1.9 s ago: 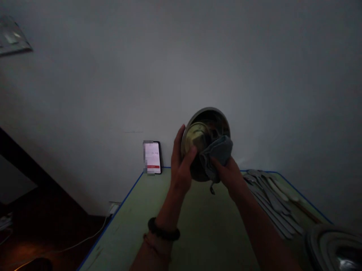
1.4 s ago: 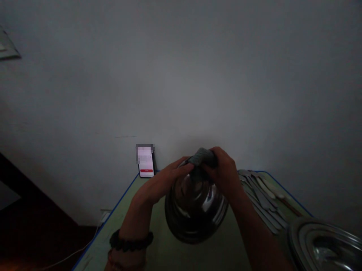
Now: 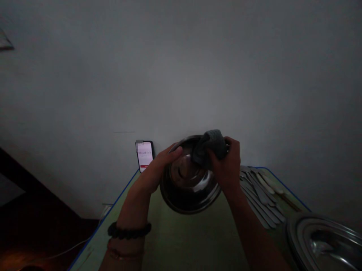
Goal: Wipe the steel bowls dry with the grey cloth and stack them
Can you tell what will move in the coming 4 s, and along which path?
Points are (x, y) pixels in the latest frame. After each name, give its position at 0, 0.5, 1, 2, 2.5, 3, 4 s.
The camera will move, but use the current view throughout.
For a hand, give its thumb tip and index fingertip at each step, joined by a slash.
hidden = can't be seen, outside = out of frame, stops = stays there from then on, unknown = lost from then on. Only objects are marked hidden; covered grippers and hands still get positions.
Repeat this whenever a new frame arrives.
steel bowl: (191, 176) (186, 160) (189, 146) (205, 160) (177, 144) (198, 186) (188, 169)
grey cloth: (210, 147) (207, 148) (183, 165) (189, 154) (194, 155) (210, 144) (210, 143)
right hand: (210, 148)/(220, 139) (210, 151)/(214, 140) (184, 167)/(182, 162) (186, 157)/(184, 151) (189, 164)/(191, 156) (207, 153)/(210, 135) (209, 146)/(209, 151)

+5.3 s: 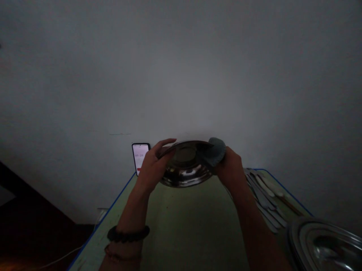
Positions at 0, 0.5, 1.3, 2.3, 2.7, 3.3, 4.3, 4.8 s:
steel bowl: (186, 163) (198, 148) (190, 138) (193, 143) (192, 177) (188, 146) (196, 147) (209, 158)
grey cloth: (213, 152) (220, 151) (214, 152) (209, 157) (213, 151) (203, 161) (206, 157) (211, 152)
left hand: (177, 148)/(177, 141) (180, 147)/(179, 137) (171, 144)/(171, 138) (180, 146)/(164, 125) (189, 156)/(191, 149) (173, 147)/(168, 139) (189, 148)/(186, 143) (198, 149)/(198, 148)
right hand: (213, 156)/(211, 153) (215, 151)/(220, 144) (211, 144)/(209, 145) (203, 152)/(203, 154) (209, 158)/(207, 151) (200, 155)/(198, 158) (212, 156)/(213, 151) (213, 153)/(212, 144)

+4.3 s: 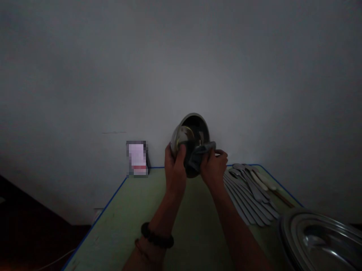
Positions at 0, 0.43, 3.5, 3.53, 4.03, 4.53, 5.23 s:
steel bowl: (191, 145) (203, 155) (174, 151) (175, 151) (183, 162) (182, 180) (187, 177)
grey cloth: (201, 154) (206, 149) (193, 165) (195, 164) (225, 170) (211, 174) (225, 172)
left hand: (183, 146)/(180, 140) (192, 146)/(193, 145) unknown
right hand: (207, 153)/(208, 148) (208, 150)/(207, 141) (188, 159)/(184, 161) (191, 158)/(188, 163) (218, 151)/(215, 161) (198, 158)/(201, 169) (210, 143)/(210, 156)

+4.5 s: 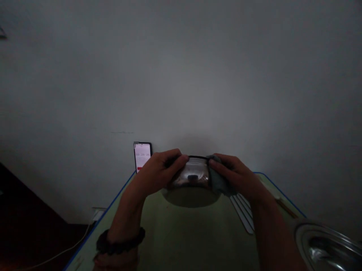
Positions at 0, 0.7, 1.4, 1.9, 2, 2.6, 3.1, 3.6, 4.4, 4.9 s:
steel bowl: (191, 181) (196, 178) (192, 148) (194, 173) (191, 155) (194, 179) (191, 176) (191, 148) (192, 157) (195, 190)
grey cloth: (219, 177) (233, 175) (223, 172) (227, 172) (227, 168) (226, 170) (227, 175) (221, 169) (224, 169) (215, 169)
left hand: (187, 155)/(180, 167) (178, 146)/(174, 166) (159, 135)/(165, 151) (179, 144)/(179, 155) (165, 137)/(173, 145) (176, 142)/(175, 155) (175, 144)/(176, 160) (159, 138)/(166, 142) (163, 140)/(171, 152) (190, 155)/(185, 169)
right hand: (208, 160)/(210, 171) (220, 147)/(218, 160) (230, 139)/(220, 150) (216, 145)/(212, 155) (227, 137)/(219, 149) (215, 144)/(211, 154) (214, 145)/(210, 155) (227, 138)/(216, 146) (224, 138)/(215, 147) (206, 149)/(206, 163)

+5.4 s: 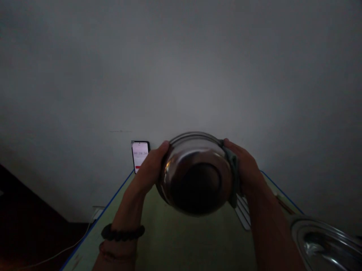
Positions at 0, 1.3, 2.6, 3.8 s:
steel bowl: (196, 174) (189, 172) (181, 145) (181, 149)
grey cloth: (233, 172) (234, 141) (196, 150) (202, 146)
left hand: (171, 143)/(173, 163) (177, 145)/(177, 156) (153, 145)/(162, 139) (149, 135)/(159, 144)
right hand: (221, 140)/(215, 149) (249, 129)/(234, 135) (183, 153)/(188, 134) (211, 143)/(209, 129)

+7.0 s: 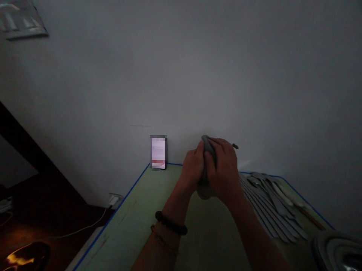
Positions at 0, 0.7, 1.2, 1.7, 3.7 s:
steel bowl: (207, 177) (213, 155) (213, 163) hidden (217, 161)
grey cloth: (209, 151) (240, 150) (225, 148) (211, 152) (238, 149)
left hand: (204, 140)/(213, 155) (184, 136)/(193, 146) (208, 138)/(204, 162) unknown
right hand: (208, 151)/(206, 141) (242, 143)/(237, 135) (229, 144)/(224, 135) (201, 157)/(199, 137) (244, 138)/(231, 135)

